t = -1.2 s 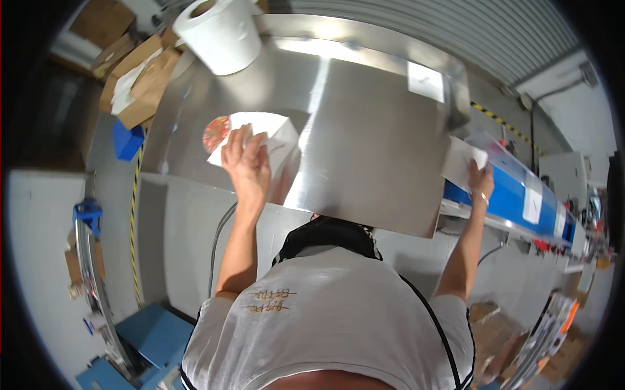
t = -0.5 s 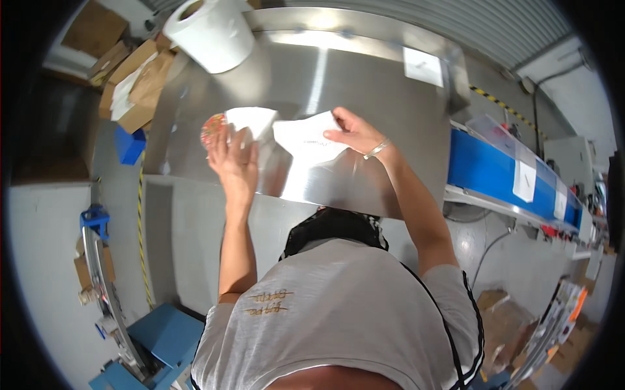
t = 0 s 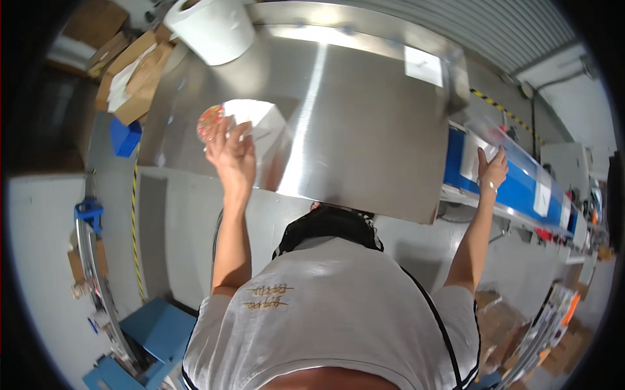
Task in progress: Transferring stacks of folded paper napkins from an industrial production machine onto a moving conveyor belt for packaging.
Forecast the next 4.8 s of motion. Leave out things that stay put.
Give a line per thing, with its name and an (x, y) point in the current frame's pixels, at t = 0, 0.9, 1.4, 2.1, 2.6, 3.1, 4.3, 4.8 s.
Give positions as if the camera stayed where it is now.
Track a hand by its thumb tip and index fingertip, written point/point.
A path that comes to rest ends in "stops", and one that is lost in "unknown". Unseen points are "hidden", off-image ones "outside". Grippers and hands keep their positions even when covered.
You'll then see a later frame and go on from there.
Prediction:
white folded napkin stack: (477, 158) (539, 195) (539, 195) (539, 195) (539, 195) hidden hidden hidden
white folded napkin stack: hidden (348, 140) (474, 164) (572, 224) (572, 224) (572, 224) (572, 224) hidden
white folded napkin stack: hidden hidden hidden (507, 193) (505, 174) (573, 241) stops
white folded napkin stack: (252, 125) (272, 148) (533, 208) (525, 190) (551, 205) (537, 206) (568, 243) (568, 243)
left hand: (246, 141)/(246, 127) (238, 130)/(225, 113) (390, 172)/(388, 152) (394, 177)/(403, 162) (388, 165)/(384, 147) (430, 173)/(436, 165) (414, 170)/(411, 169) (425, 176)/(424, 174)
right hand: (476, 147)/(493, 143) (345, 120)/(348, 117) (485, 161)/(486, 165) (420, 176)/(420, 152) (491, 162)/(493, 163) (440, 187)/(449, 155) (385, 239)/(390, 238) (352, 262)/(351, 263)

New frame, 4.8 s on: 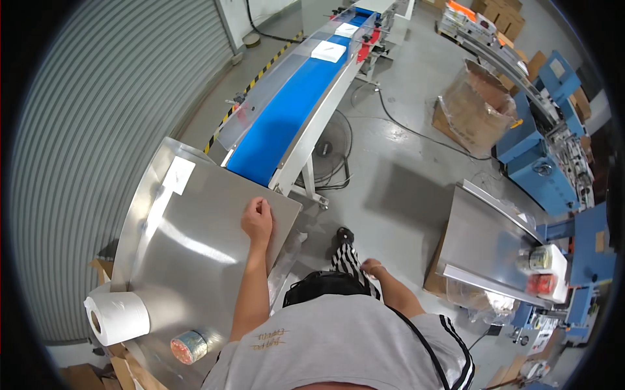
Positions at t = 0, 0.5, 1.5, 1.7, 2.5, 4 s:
left hand: (268, 199)/(267, 198) (264, 206)/(262, 203) (466, 298)/(467, 294) (501, 290)/(501, 287) (510, 266)/(509, 265) (509, 263)/(507, 263)
right hand: (362, 266)/(364, 266) (376, 294)/(376, 293) (400, 358)/(399, 357) (401, 356)/(398, 356) (534, 302)/(535, 301) (425, 355)/(424, 356)

